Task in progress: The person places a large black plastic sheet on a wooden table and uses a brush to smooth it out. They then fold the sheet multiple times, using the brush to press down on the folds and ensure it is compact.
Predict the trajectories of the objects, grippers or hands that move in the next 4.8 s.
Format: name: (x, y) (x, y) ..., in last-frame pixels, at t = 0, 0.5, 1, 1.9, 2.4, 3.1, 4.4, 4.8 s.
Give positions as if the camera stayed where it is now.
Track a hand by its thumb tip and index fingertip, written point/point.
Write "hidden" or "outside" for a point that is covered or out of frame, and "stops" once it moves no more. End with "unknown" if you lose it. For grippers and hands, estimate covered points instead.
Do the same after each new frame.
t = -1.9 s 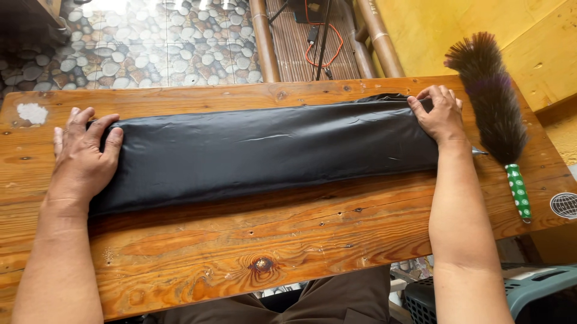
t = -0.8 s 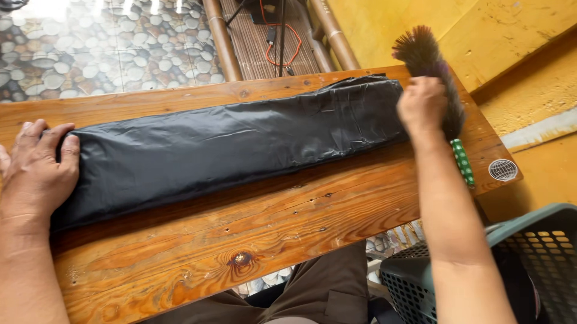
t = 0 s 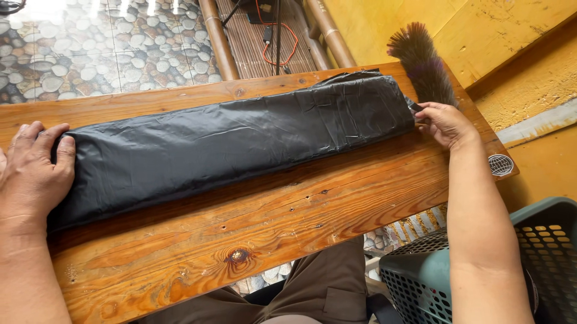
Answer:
feather duster with green handle: (436, 90) (436, 90) (436, 90) (436, 90) (436, 90) (436, 90) (426, 94) (429, 103)
right hand: (417, 116)/(415, 107) (415, 108)/(408, 111) (392, 100)/(401, 104) (397, 105)/(405, 99) (399, 101)/(405, 96) (398, 110)/(401, 100) (428, 118)/(447, 95) (441, 129)/(449, 129)

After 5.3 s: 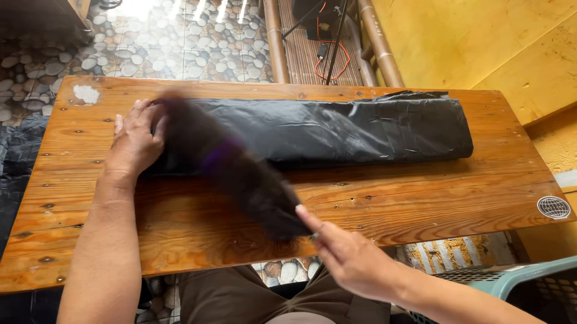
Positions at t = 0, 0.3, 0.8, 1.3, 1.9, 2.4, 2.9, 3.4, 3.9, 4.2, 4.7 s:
black plastic sheet: (308, 134) (306, 136) (306, 137) (305, 136) (325, 132) (309, 134) (314, 133) (310, 136) (310, 139) (307, 138) (301, 139)
feather duster with green handle: (251, 180) (361, 150) (488, 134) (482, 136) stops
left hand: (171, 122)/(166, 111) (164, 120)/(165, 109) (165, 118)/(159, 103) (186, 126)/(173, 104) (178, 120)/(173, 104) (174, 119)/(169, 101) (186, 120)/(171, 101) (184, 126)/(172, 107) (189, 116)/(184, 104) (187, 117)/(178, 103) (189, 119)/(179, 104)
right hand: (320, 244)/(303, 207) (402, 203)/(387, 176) (489, 174)/(504, 168) (411, 122)/(417, 107) (264, 130)/(263, 107) (186, 143)/(192, 118) (187, 143)/(193, 119) (278, 129)/(278, 111) (420, 111)/(413, 93) (410, 111)/(408, 105) (408, 106)/(410, 101)

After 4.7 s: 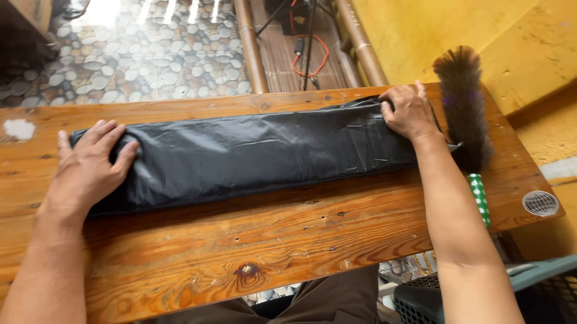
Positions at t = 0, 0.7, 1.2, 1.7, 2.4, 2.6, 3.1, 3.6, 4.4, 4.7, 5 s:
black plastic sheet: (266, 153) (272, 152) (273, 153) (272, 152) (279, 151) (282, 151) (296, 149) (300, 147) stops
left hand: (135, 147)/(124, 130) (120, 142)/(105, 123) (83, 174)/(64, 180) (92, 174)/(66, 165) (142, 184)/(115, 164) (139, 187)/(121, 170) (150, 198)/(140, 156) (169, 176)/(164, 158) (200, 165)/(188, 134) (196, 171)/(188, 134) (172, 160)/(161, 122)
right hand: (380, 104)/(381, 98) (141, 168)/(145, 140) (142, 170)/(146, 143) (134, 168)/(140, 142) (140, 168)/(142, 142) (141, 166)/(143, 142) (179, 117)/(171, 116) (201, 129)/(200, 119) (158, 146)/(168, 117) (161, 150)/(172, 128) (168, 148)/(169, 125)

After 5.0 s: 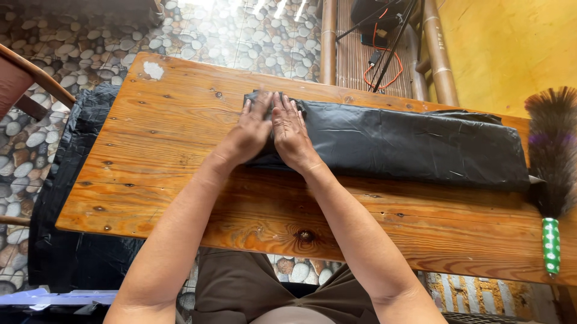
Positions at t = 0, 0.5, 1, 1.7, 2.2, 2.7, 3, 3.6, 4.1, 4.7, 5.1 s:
black plastic sheet: (384, 145) (385, 143) (387, 142) (384, 143) (392, 143) (403, 147) (406, 147) (404, 147) (404, 145) (401, 142) (402, 141)
left hand: (268, 124)/(268, 90) (265, 134)/(243, 129) (286, 134)/(264, 120) (281, 133)/(261, 118) (297, 147)/(272, 119) (297, 156)/(286, 112) (304, 165)/(300, 119) (293, 164)/(301, 129) (312, 157)/(308, 126) (321, 127)/(314, 104) (321, 128)/(313, 107)
right hand: (272, 112)/(273, 94) (272, 119)/(276, 97) (286, 107)/(289, 84) (301, 116)/(302, 98) (291, 123)/(296, 112) (330, 85)/(327, 96) (311, 103)/(319, 98) (330, 113)/(335, 99) (335, 125)/(347, 87) (333, 124)/(333, 100) (348, 123)/(351, 99)

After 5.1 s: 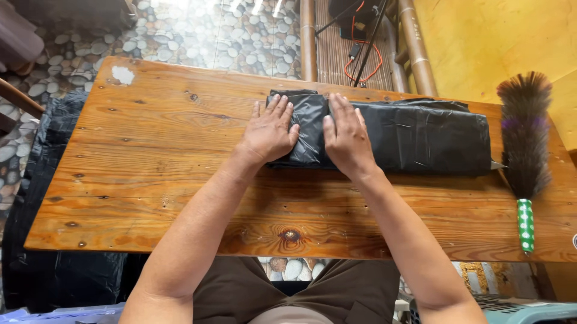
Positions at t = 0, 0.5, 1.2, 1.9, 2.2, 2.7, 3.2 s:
left hand: (299, 129)/(291, 108) (308, 125)/(311, 102) (305, 118)/(307, 97) (305, 117)/(303, 96) (287, 109)/(272, 90) (284, 113)/(265, 118) (285, 141)/(271, 148)
right hand: (324, 122)/(326, 99) (309, 157)/(317, 124) (310, 161)/(318, 127) (316, 158)/(319, 127) (316, 157)/(316, 127) (316, 160)/(311, 130) (312, 166)/(311, 129)

